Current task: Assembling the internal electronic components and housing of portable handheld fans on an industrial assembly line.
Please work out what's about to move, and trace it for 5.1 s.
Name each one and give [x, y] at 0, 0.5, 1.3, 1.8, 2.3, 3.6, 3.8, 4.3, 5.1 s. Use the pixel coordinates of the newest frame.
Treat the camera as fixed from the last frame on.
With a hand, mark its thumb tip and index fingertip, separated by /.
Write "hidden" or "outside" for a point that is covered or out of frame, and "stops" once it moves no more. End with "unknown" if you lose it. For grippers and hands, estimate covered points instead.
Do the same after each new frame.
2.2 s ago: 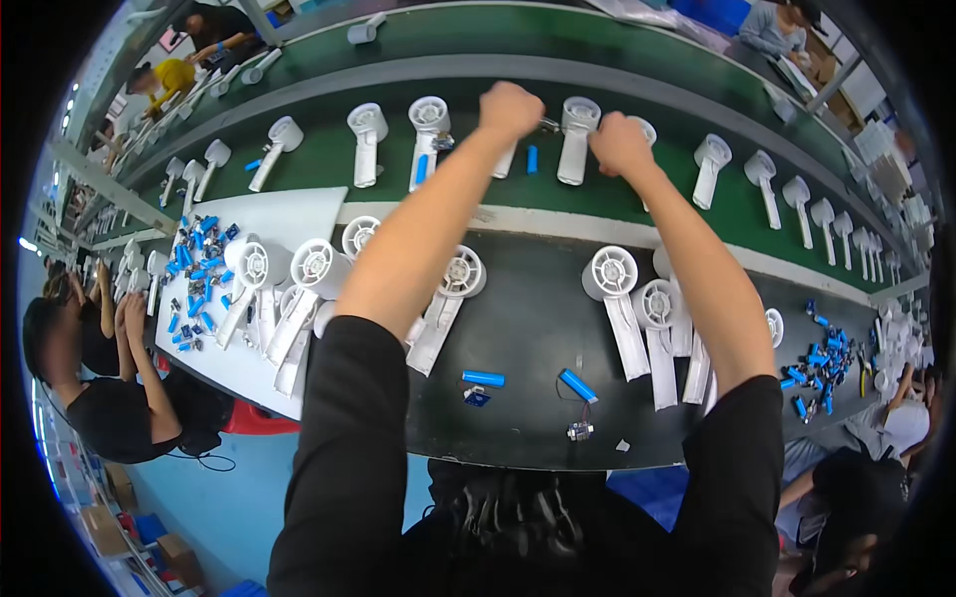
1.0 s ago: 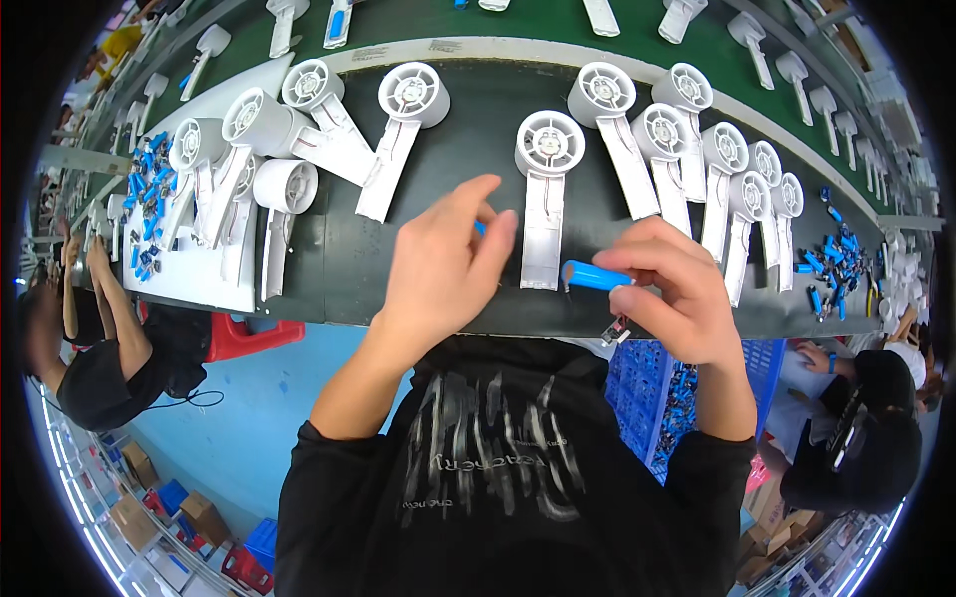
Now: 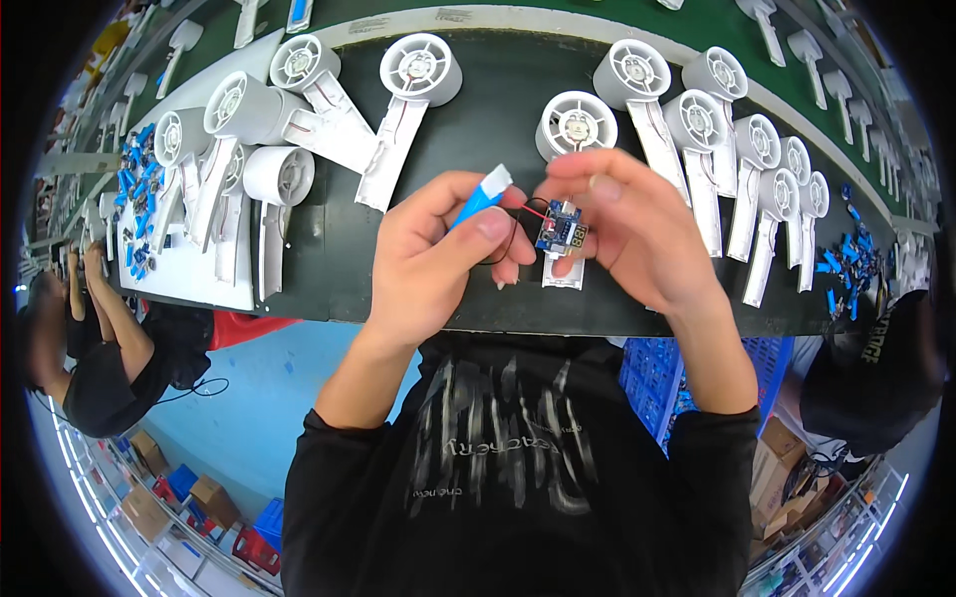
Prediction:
white handheld fan housing: [574, 155] [574, 155] [574, 155] [569, 166] [572, 156] [567, 188] [572, 181] [578, 187] [577, 190]
blue battery with circuit board: [493, 201] [508, 287] [515, 274] [519, 237] [516, 214] [518, 255] [513, 255] [523, 269] [509, 268]
left hand: [506, 220]/[522, 195] [475, 261]/[505, 268] [497, 238]/[525, 221] [492, 216]/[499, 189] [490, 186]/[515, 150] [530, 236]/[535, 204] [528, 235]/[532, 202] [538, 245]/[538, 213] [527, 245]/[533, 200]
right hand: [594, 183]/[553, 171] [564, 227]/[546, 199] [621, 238]/[611, 200] [569, 192]/[571, 171] [568, 191]/[569, 175] [573, 244]/[582, 231] [568, 232]/[573, 213] [574, 243]/[580, 223] [568, 244]/[569, 222]

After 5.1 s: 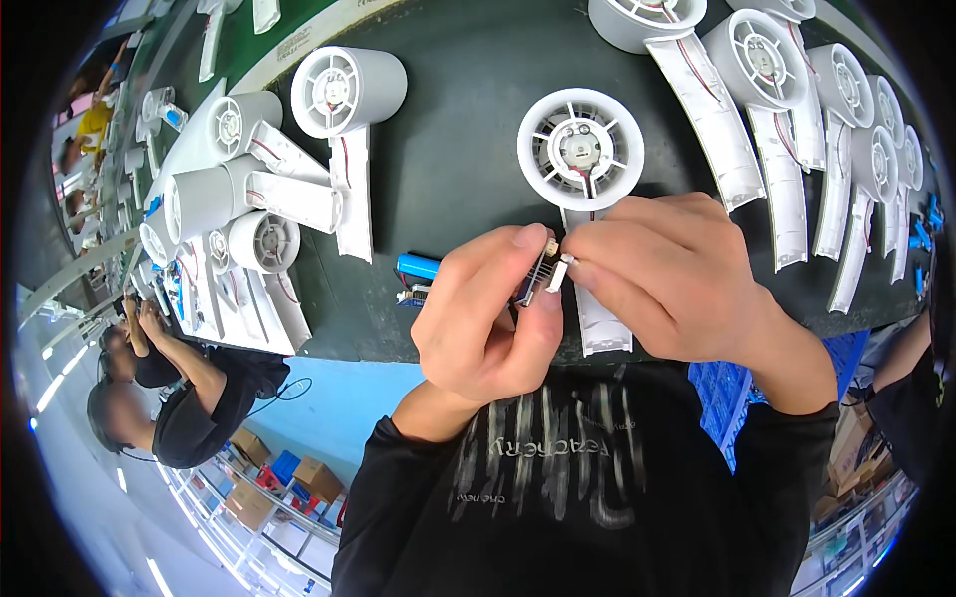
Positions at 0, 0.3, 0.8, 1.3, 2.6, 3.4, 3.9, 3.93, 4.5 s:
white handheld fan housing: [589, 201] [588, 205] [590, 226] [592, 232] [587, 240] [582, 249] [557, 249] [557, 249] outside
blue battery with circuit board: [541, 275] [552, 279] [559, 288] [549, 296] [564, 299] [556, 319] [503, 267] [502, 263] outside
left hand: [535, 280]/[526, 232] [546, 283]/[543, 232] [553, 285]/[556, 242] [542, 291]/[548, 251] [557, 300]/[555, 256] [541, 319]/[548, 276] [490, 279]/[508, 242] [490, 275]/[513, 239] outside
right hand: [590, 271]/[586, 248] [604, 270]/[597, 256] [617, 288]/[621, 276] [607, 300]/[611, 285] [616, 294]/[632, 297] [600, 314]/[608, 305] [599, 281]/[630, 248] [602, 288]/[629, 258] outside

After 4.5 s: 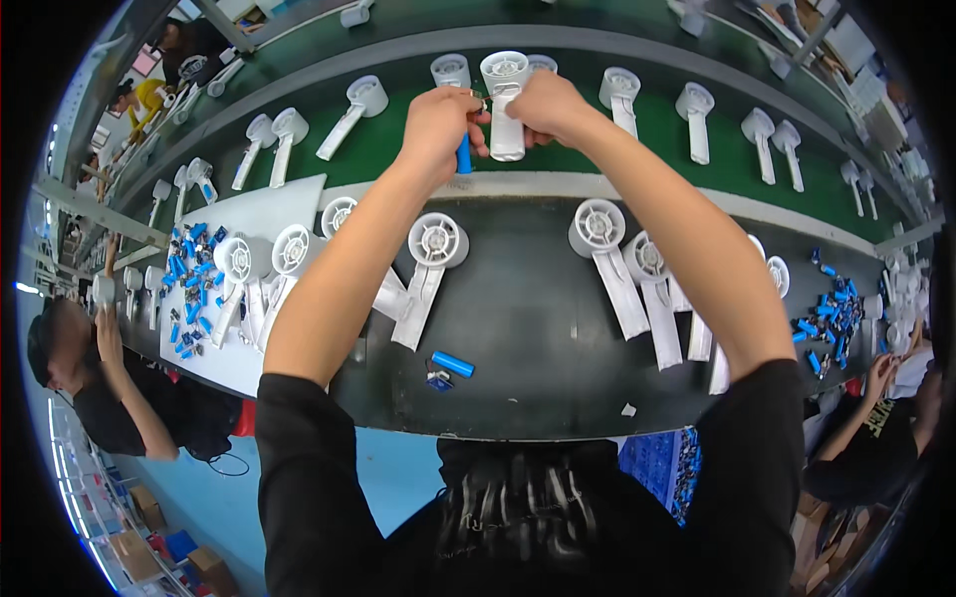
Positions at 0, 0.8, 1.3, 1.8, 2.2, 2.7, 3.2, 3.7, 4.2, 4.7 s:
white handheld fan housing: [506, 101] [475, 100] [475, 100] [475, 100] hidden hidden hidden hidden hidden hidden
white handheld fan housing: [451, 75] [431, 88] [560, 225] [586, 250] stops
white handheld fan housing: [542, 69] [538, 93] [654, 166] [580, 335] [404, 394] [462, 340] [539, 314] [526, 316] stops
blue battery with circuit board: [451, 367] [451, 367] [451, 367] [451, 367] [451, 367] [536, 369] [599, 353] [492, 398] [452, 356] [464, 384]
left hand: [479, 103]/[485, 101] [447, 108]/[420, 97] [566, 271]/[537, 232] [544, 342]/[540, 305] [392, 395]/[410, 375] [451, 333]/[467, 318] [533, 320]/[514, 308] [477, 384]/[501, 373] [456, 392]/[478, 365] [472, 400]/[476, 372]
right hand: [519, 114]/[520, 126] [535, 107]/[558, 94] [639, 209]/[657, 197] [557, 367]/[582, 332] [496, 394]/[483, 365] [554, 374]/[530, 343] [600, 371]/[597, 329] [516, 409]/[501, 396] [507, 386]/[494, 357] [497, 387]/[495, 377]

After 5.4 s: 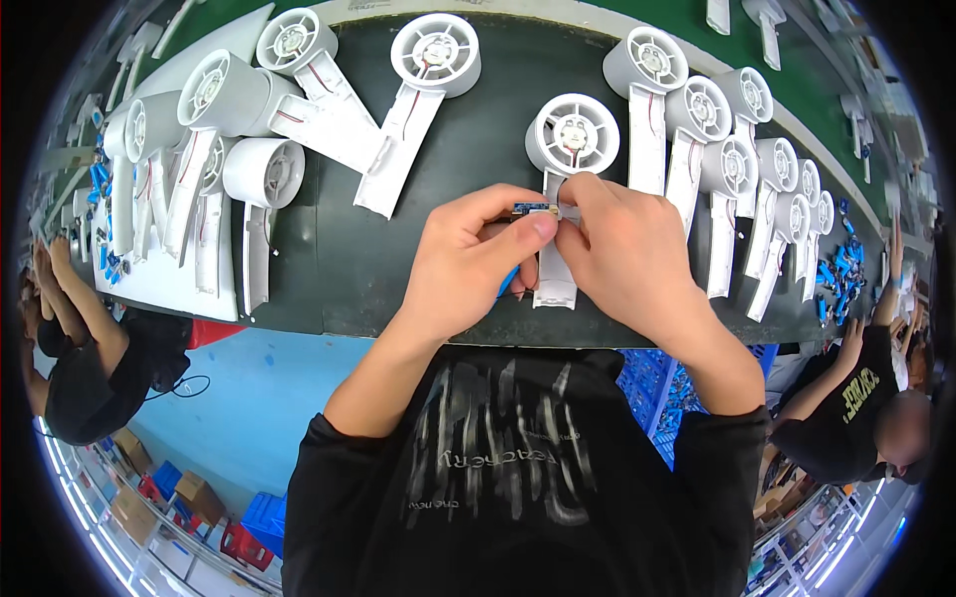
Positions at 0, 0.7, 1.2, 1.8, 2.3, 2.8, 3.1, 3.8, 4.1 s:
blue battery with circuit board: [523, 231] [538, 217] [528, 212] [521, 217] [538, 220] [540, 225] [546, 228] [547, 223] [542, 220]
left hand: [550, 222]/[554, 218] [553, 228]/[558, 217] [544, 223]/[551, 215] [535, 223]/[541, 217] [552, 239]/[554, 221] [549, 244]/[549, 222] [556, 243]/[551, 220] [569, 236]/[563, 217] [563, 231]/[560, 214]
right hand: [572, 222]/[576, 209] [606, 222]/[610, 214] [579, 221]/[560, 204] [564, 223]/[556, 201] [567, 209]/[553, 189] [572, 194]/[573, 190] [575, 187]/[594, 184] [593, 188]/[583, 163] [607, 169]/[596, 162]

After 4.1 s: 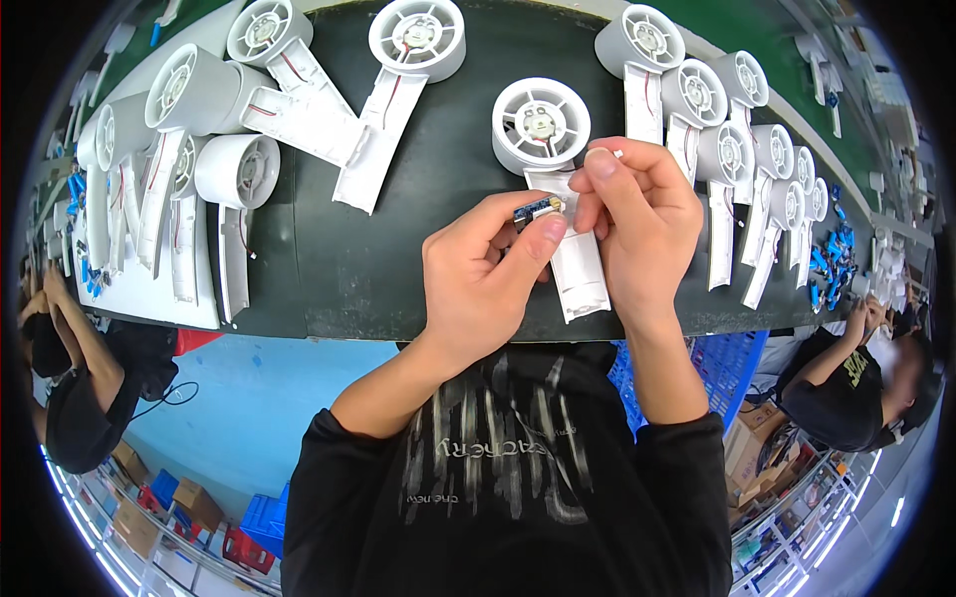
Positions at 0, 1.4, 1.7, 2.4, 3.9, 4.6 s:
white handheld fan housing: [553, 176] [553, 176] [553, 176] [547, 187] [559, 207] [557, 222]
blue battery with circuit board: [535, 213] [506, 226] [476, 231] [502, 242] [533, 266] [545, 289]
left hand: [555, 223]/[551, 204] [530, 235]/[531, 212] [505, 213]/[501, 184] [511, 235]/[514, 198] [519, 260]/[534, 219] [524, 279]/[536, 239]
right hand: [601, 156]/[589, 149] [557, 230]/[557, 211] [559, 209]/[564, 192] [558, 233]/[562, 219] [578, 264]/[578, 243] [579, 279]/[583, 257]

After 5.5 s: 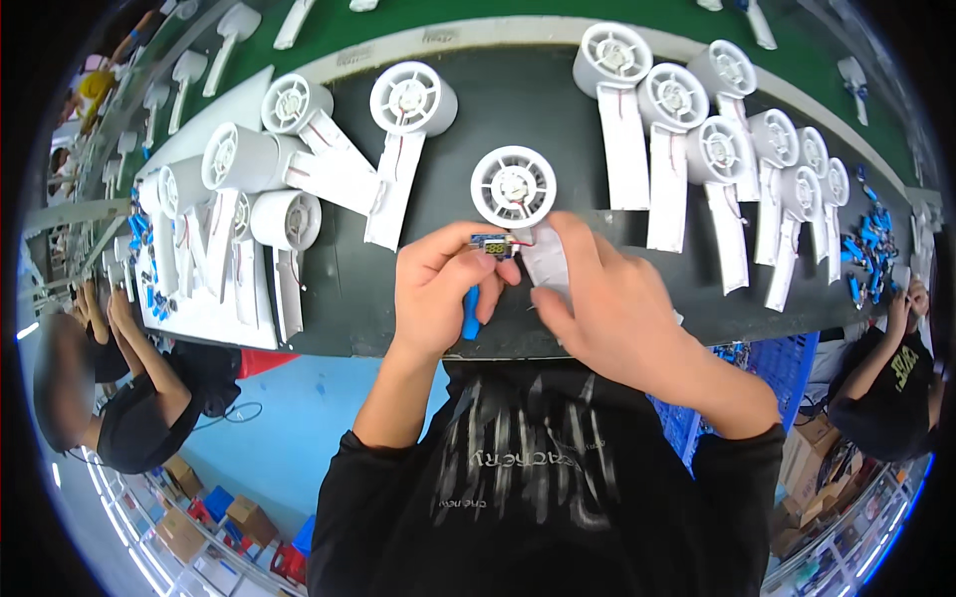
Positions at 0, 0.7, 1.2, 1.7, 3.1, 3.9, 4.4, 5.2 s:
white handheld fan housing: [530, 224] outside outside outside outside outside outside hidden
blue battery with circuit board: [480, 284] [429, 10] outside outside outside outside outside hidden
handful of blue batteries with boards: hidden hidden hidden [702, 329] [732, 358] [547, 246] [466, 199] [433, 171]
handful of blue batteries with boards: hidden hidden hidden [681, 390] [701, 421] [812, 474] [700, 349] [473, 234]
left hand: [481, 261]/[510, 241] outside outside [698, 352]/[713, 323] [744, 360]/[738, 357] [582, 203]/[598, 193] [467, 200]/[507, 148] [438, 278]/[447, 224]
right hand: [553, 294]/[558, 220] outside [760, 405]/[754, 406] [675, 375]/[690, 393] [693, 420]/[703, 415] [815, 488]/[832, 464] [734, 378]/[726, 266] [585, 203]/[554, 112]

